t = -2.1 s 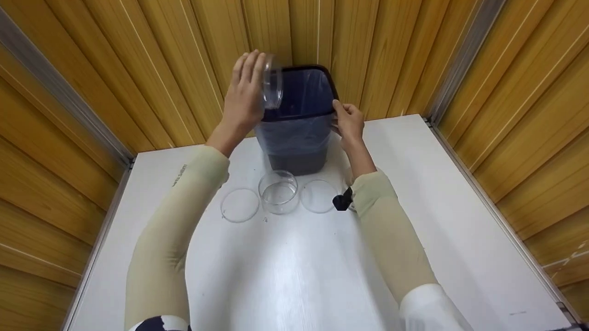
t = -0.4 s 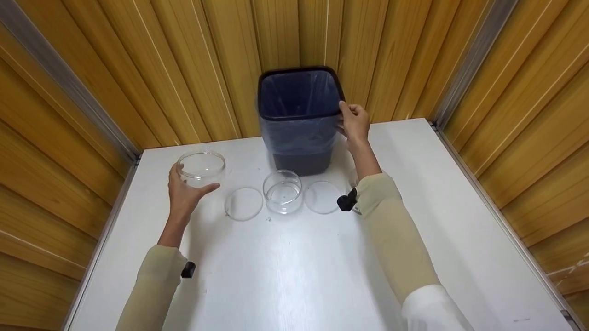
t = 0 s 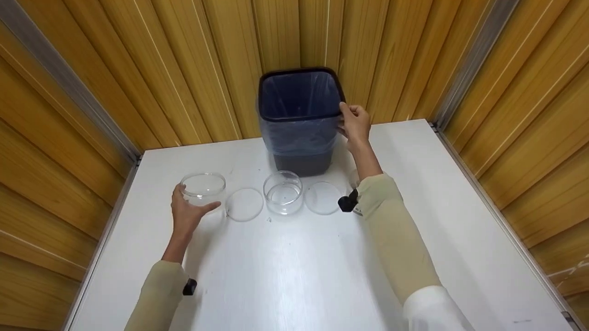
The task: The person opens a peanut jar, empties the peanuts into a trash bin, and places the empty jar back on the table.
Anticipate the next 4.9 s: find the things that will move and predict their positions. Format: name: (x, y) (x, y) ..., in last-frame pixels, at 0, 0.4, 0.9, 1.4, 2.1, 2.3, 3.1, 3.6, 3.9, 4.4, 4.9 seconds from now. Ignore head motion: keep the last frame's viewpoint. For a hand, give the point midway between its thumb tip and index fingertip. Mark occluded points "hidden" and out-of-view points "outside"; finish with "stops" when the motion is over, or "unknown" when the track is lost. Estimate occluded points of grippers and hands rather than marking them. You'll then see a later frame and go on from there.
empty clear plastic jar: (202, 190) (202, 203) stops
left hand: (204, 194) (201, 207) (202, 211) (205, 210) (205, 211) (202, 210) (212, 205) (255, 205) (279, 205) (318, 204) (357, 201)
right hand: (347, 110) (347, 110) (346, 110) (347, 110) (347, 110) (347, 109) (348, 116) (354, 147) (359, 160) (367, 175) (375, 175)

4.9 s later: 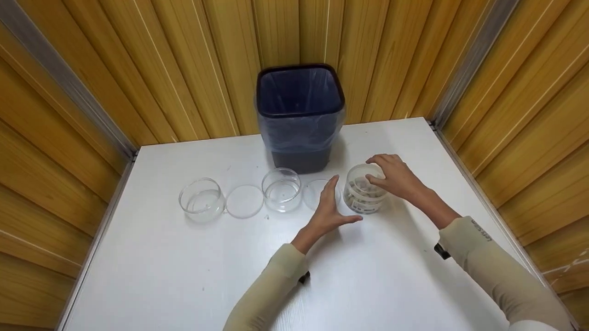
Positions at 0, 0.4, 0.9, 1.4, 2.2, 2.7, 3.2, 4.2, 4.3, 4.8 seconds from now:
clear jar of peanuts: (364, 191) (368, 191) (368, 188) (370, 191) (355, 186) (333, 186) (323, 185) (272, 183) (268, 182) (258, 185)
clear round jar lid: (366, 178) (369, 179) (370, 180) (372, 183) (357, 179) (335, 178) (324, 177) (274, 177) (270, 177) (265, 181)
left hand: (354, 199) (366, 192) (365, 194) (370, 197) (354, 193) (334, 193) (324, 192) (273, 190) (271, 189) (266, 193)
right hand: (373, 173) (376, 173) (377, 171) (374, 170) (370, 167) (343, 169) (327, 165) (283, 173) (277, 174) (262, 181)

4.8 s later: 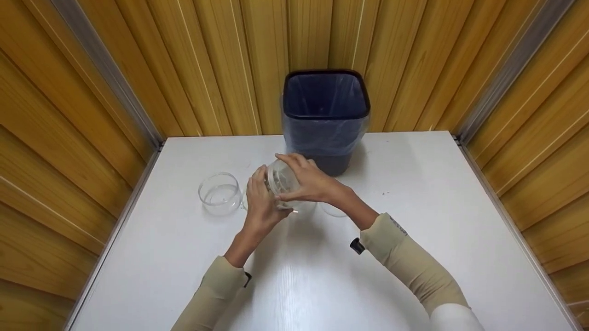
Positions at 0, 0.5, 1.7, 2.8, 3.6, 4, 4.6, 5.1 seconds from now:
clear jar of peanuts: (279, 183) (279, 184) (286, 183) (286, 188) (288, 191) (288, 191) (291, 192) (290, 195)
clear round jar lid: (286, 179) (288, 181) (293, 181) (294, 185) (296, 190) (299, 188) (326, 178) (355, 178)
right hand: (282, 179) (283, 183) (287, 181) (291, 194) (297, 202) (301, 198) (323, 188) (352, 184)

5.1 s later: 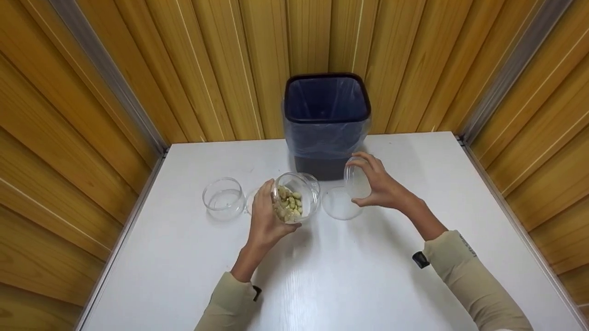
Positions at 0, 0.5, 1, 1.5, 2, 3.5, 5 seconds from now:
clear round jar lid: (357, 180) (384, 174) (399, 171) (395, 175) (394, 179) (410, 180) (417, 182)
right hand: (355, 186) (383, 176) (400, 168) (398, 171) (403, 175) (423, 186) (391, 144)

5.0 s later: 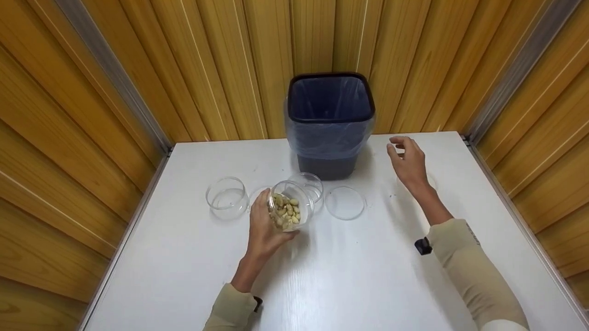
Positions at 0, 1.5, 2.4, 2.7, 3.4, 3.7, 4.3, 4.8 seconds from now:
clear jar of peanuts: (290, 206) (291, 204) (285, 203) (276, 196) (269, 176) (272, 161) (282, 136) hidden
left hand: (289, 213) (292, 212) (285, 211) (276, 204) (268, 184) (270, 168) (280, 143) unknown
right hand: (396, 145) (377, 113) stops

